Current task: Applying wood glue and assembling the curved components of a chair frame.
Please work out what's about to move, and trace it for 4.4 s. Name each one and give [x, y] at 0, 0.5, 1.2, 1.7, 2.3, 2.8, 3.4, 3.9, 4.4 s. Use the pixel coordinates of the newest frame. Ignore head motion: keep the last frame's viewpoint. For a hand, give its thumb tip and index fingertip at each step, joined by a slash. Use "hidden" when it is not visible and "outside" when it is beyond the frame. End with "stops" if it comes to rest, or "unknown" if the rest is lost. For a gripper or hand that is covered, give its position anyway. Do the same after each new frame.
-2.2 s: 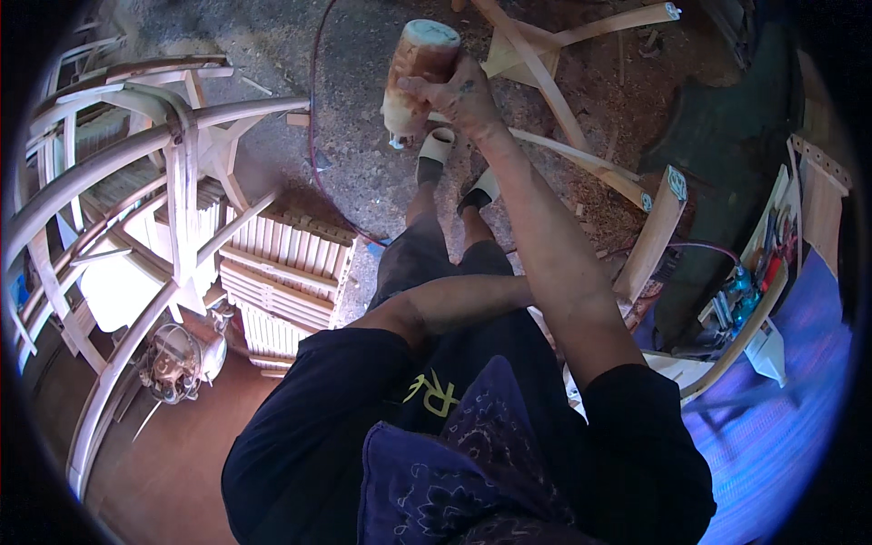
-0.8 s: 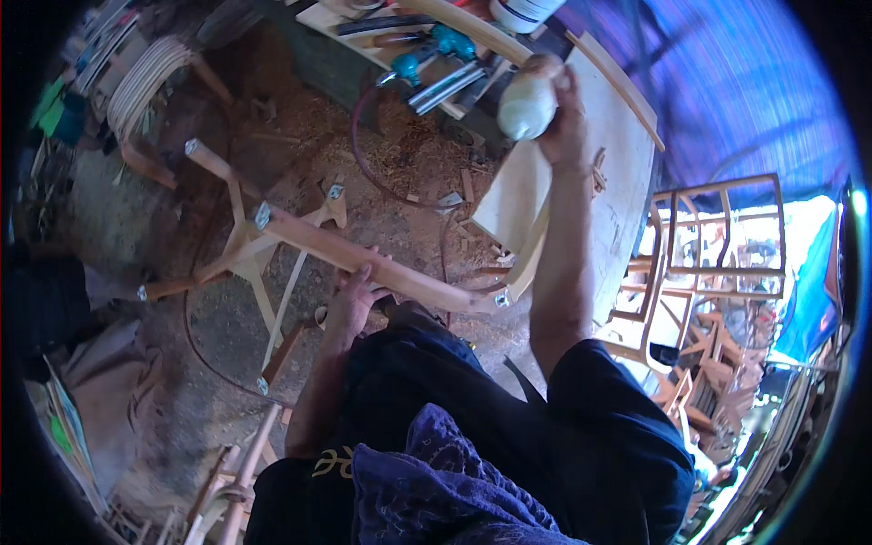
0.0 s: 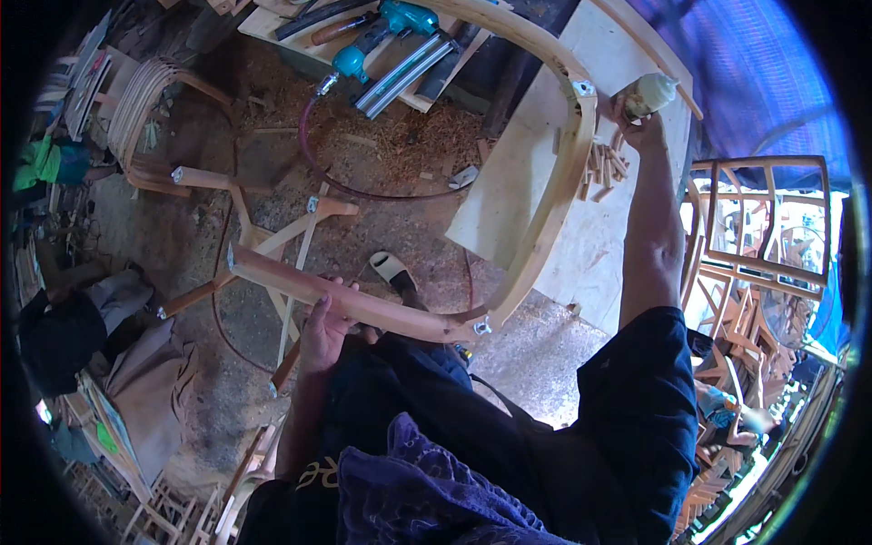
U-shaped wooden chair armrest rail: [582, 116] [581, 114] [571, 105] [180, 129] [114, 372] [103, 357] [129, 265] [140, 251] [144, 247]
left hand: [324, 299]/[324, 277] [324, 300]/[325, 278] [336, 290]/[340, 281] [163, 358]/[170, 342] [139, 489]/[122, 454] [167, 460]/[157, 435] [200, 373]/[199, 376] [201, 367]/[199, 372] [202, 362]/[202, 368]
right hand: [644, 97]/[626, 95] [654, 127]/[638, 122] [522, 22]/[520, 6] outside [93, 154]/[106, 158] [117, 221]/[122, 200] [193, 174]/[203, 149] [206, 172]/[214, 155] [208, 171]/[218, 155]

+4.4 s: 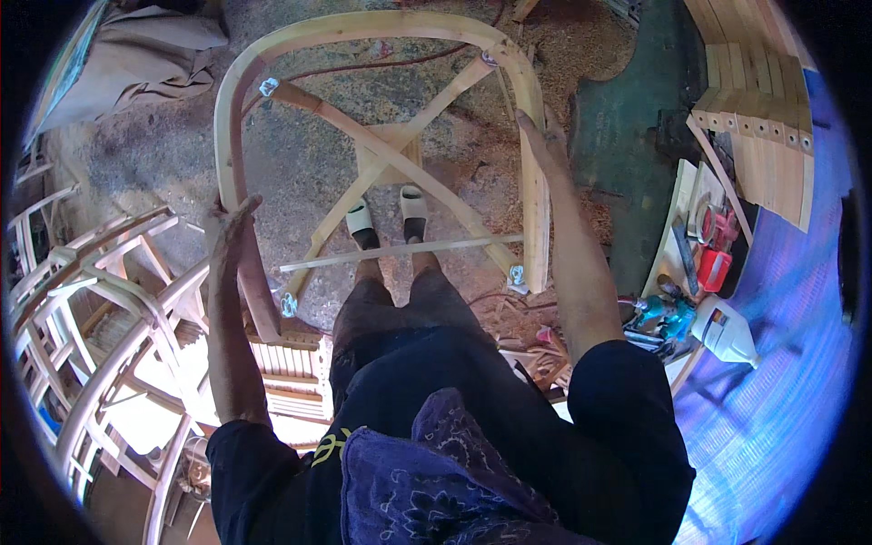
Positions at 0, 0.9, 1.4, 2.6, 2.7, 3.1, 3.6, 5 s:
U-shaped wooden chair armrest rail: [381, 25] [383, 30] [357, 35] [363, 40] [369, 40] [375, 44] [255, 105] [246, 98]
left hand: [257, 198]/[242, 190] [261, 204]/[248, 197] [273, 199]/[256, 187] [286, 198]/[271, 190] [286, 197]/[269, 193] [284, 196]/[270, 194] [276, 196]/[265, 196] [286, 302]/[295, 300]
right hand: [519, 113]/[528, 106] [520, 118]/[531, 105] [525, 117]/[535, 108] [521, 118]/[544, 108] [517, 117]/[542, 109] [510, 121]/[535, 107] [512, 187]/[524, 177] [495, 231]/[507, 222]

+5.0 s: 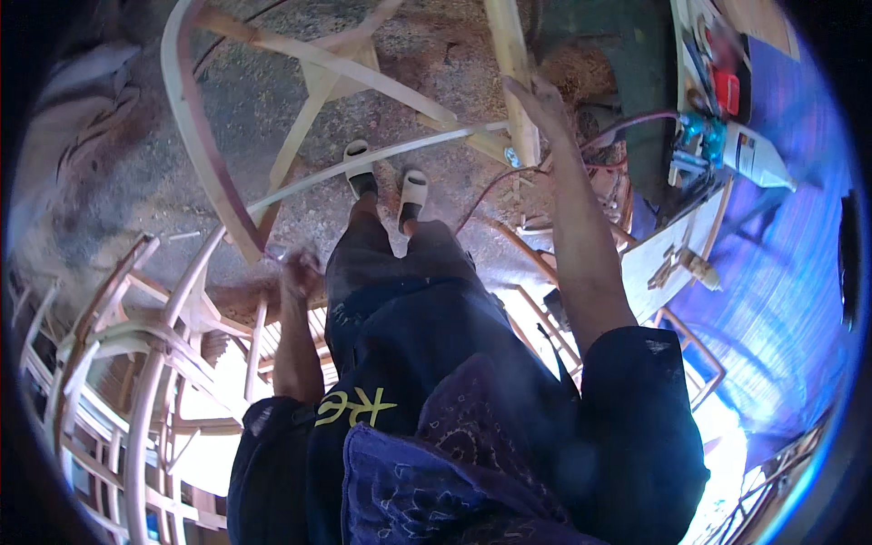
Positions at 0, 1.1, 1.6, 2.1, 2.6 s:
U-shaped wooden chair armrest rail: [178, 48] outside outside outside outside
left hand: [296, 252]/[306, 245] [470, 138]/[518, 113] [479, 143]/[509, 128] [478, 146]/[508, 135] [467, 147]/[499, 139]
right hand: [505, 81]/[512, 75] [465, 152]/[495, 134] [465, 144]/[489, 134] [461, 148]/[484, 130] [493, 173]/[511, 154]

